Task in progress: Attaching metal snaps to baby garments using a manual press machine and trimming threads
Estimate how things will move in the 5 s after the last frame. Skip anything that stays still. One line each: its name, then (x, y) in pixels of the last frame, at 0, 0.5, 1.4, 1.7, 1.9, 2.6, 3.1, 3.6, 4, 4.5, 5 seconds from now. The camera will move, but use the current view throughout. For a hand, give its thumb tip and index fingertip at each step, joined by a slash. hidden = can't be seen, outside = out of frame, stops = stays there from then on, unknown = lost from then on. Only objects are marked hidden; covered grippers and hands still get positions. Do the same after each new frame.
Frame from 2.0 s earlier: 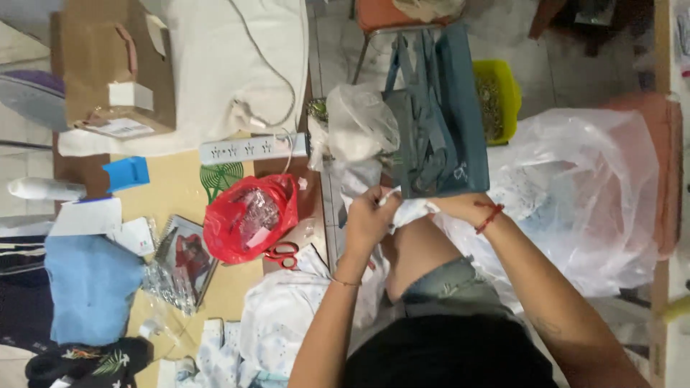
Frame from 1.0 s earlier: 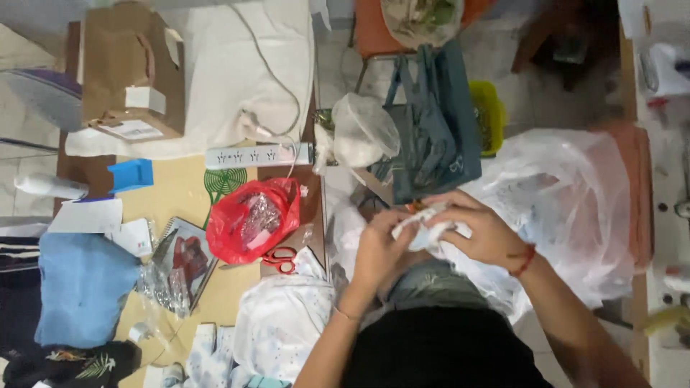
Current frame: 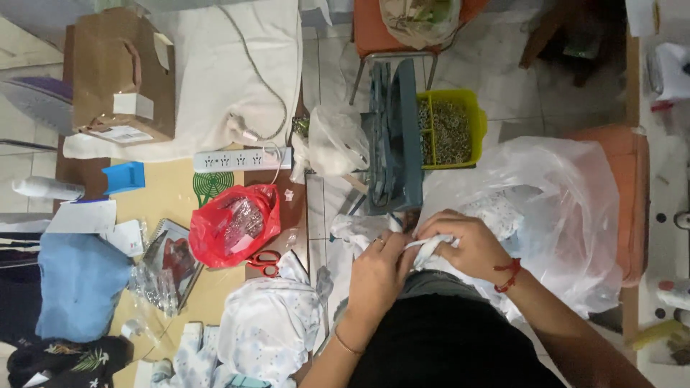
white baby garment with blue print: (425, 250) (422, 255) (407, 261) (410, 259) (414, 261) (418, 264) (415, 265) (409, 271) (408, 272) (408, 271) (384, 267)
left hand: (418, 248)/(411, 245) (409, 259)/(406, 257) (399, 268)/(395, 271) (400, 267)/(399, 264) (402, 267)/(397, 267) (407, 269)/(404, 268) (405, 269)/(403, 267) (399, 273)/(395, 271) (399, 275)/(395, 272) (399, 274)/(396, 273) (376, 268)/(372, 268)
right hand: (426, 245)/(422, 243) (421, 249)/(417, 245) (414, 140)/(416, 143) (389, 220)/(384, 192) (396, 214)/(400, 211) (448, 144)/(441, 145) (418, 198)/(420, 196) (379, 212)/(384, 196) (376, 208)/(381, 190) (377, 209)/(380, 194) (388, 283)/(388, 264)

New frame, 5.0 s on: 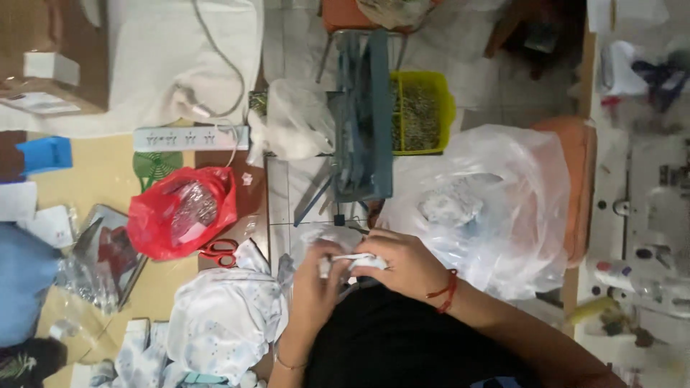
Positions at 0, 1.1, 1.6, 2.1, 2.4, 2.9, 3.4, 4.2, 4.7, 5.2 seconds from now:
white baby garment with blue print: (350, 257) (348, 293) (379, 302) (383, 292) (376, 293) (348, 300) (344, 298) (354, 294) (362, 280) (356, 281)
left hand: (342, 259)/(337, 258) (369, 348)/(362, 329) (373, 344)/(355, 347) (368, 327)/(344, 322) (364, 323)/(330, 302) (308, 366)/(301, 357) (315, 373)/(306, 351) (340, 346)/(327, 340) (354, 313)/(349, 318) (365, 329)/(356, 324)
right hand: (354, 273)/(355, 253) (415, 329)/(414, 312) (445, 350)/(459, 352) (440, 324)/(454, 318) (429, 336)/(424, 350) (392, 332)/(361, 324) (392, 331)/(364, 324) (387, 328)/(363, 321) (385, 324)/(379, 319) (392, 324)/(389, 306)

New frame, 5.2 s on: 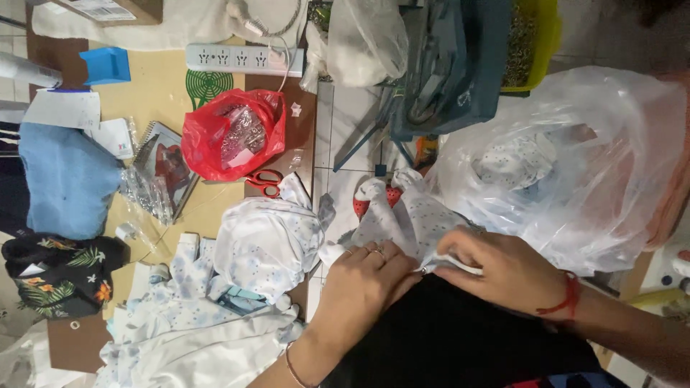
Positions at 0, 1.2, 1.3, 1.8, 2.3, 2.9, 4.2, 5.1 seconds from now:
white baby garment with blue print: (412, 224) (419, 230) (419, 224) (418, 172) (412, 153) (411, 151) (439, 190) (439, 192)
left hand: (419, 273)/(409, 267) (408, 229)/(407, 225) (408, 216)/(406, 207) (400, 148)/(397, 149) (394, 128)/(387, 132) (390, 132)/(387, 137) (445, 201)/(451, 188) (434, 209)/(430, 203)
right hand: (444, 274)/(443, 256) (421, 228)/(419, 228) (425, 207)/(419, 210) (420, 141)/(420, 134) (420, 127)/(424, 111) (420, 121)/(422, 97) (449, 201)/(461, 202) (488, 13)/(488, 19)

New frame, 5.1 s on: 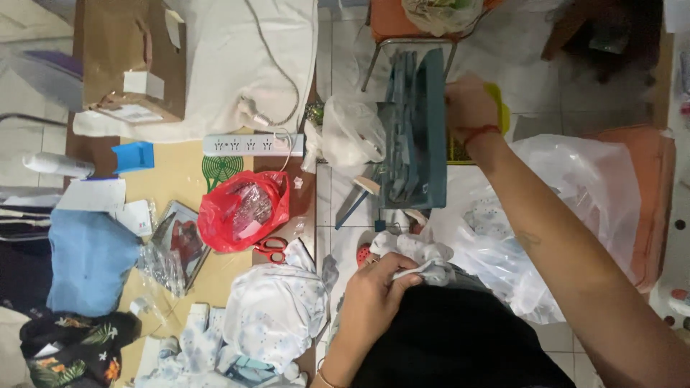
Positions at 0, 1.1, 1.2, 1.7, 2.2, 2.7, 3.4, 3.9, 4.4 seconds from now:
white baby garment with blue print: (418, 259) (417, 252) (417, 252) (415, 252) (413, 257) (408, 256) (396, 257) (390, 247) (439, 298)
left hand: (415, 274)/(412, 268) (415, 275)/(410, 267) (418, 275)/(412, 267) (418, 275)/(413, 269) (416, 280)/(410, 273) (410, 275)/(405, 269) (395, 271)/(389, 265) (363, 277)/(360, 272) (411, 322)/(403, 325)
right hand: (447, 104)/(448, 108) (401, 211)/(398, 200) (426, 184)/(419, 188) (462, 142)/(456, 139) (463, 141)/(460, 141) (426, 173)/(423, 178) (403, 193)/(408, 194) (432, 257)/(425, 241) (499, 285)/(490, 276)

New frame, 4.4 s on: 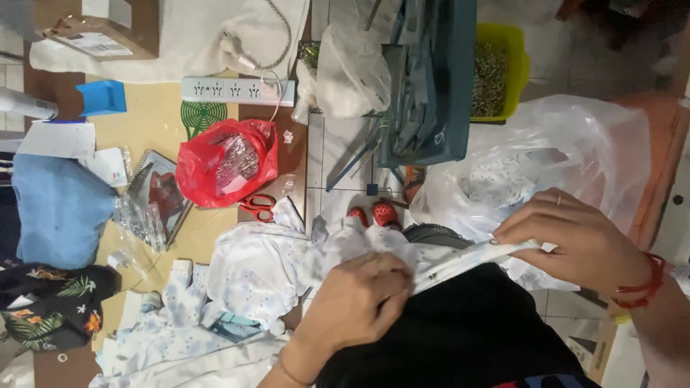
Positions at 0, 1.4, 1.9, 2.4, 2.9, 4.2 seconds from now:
white baby garment with blue print: (442, 264) (409, 197) (401, 178) (391, 175) (386, 180) (369, 203)
left hand: (410, 288)/(401, 291) (390, 178)/(385, 178) (381, 158)/(377, 160) (381, 160)/(378, 162) (379, 164)/(377, 165) (373, 198)/(369, 196)
right hand: (507, 252)/(499, 243) (411, 172)/(412, 164) (402, 151)/(410, 136) (393, 152)/(407, 132) (395, 170)/(403, 160) (385, 156)/(391, 145)

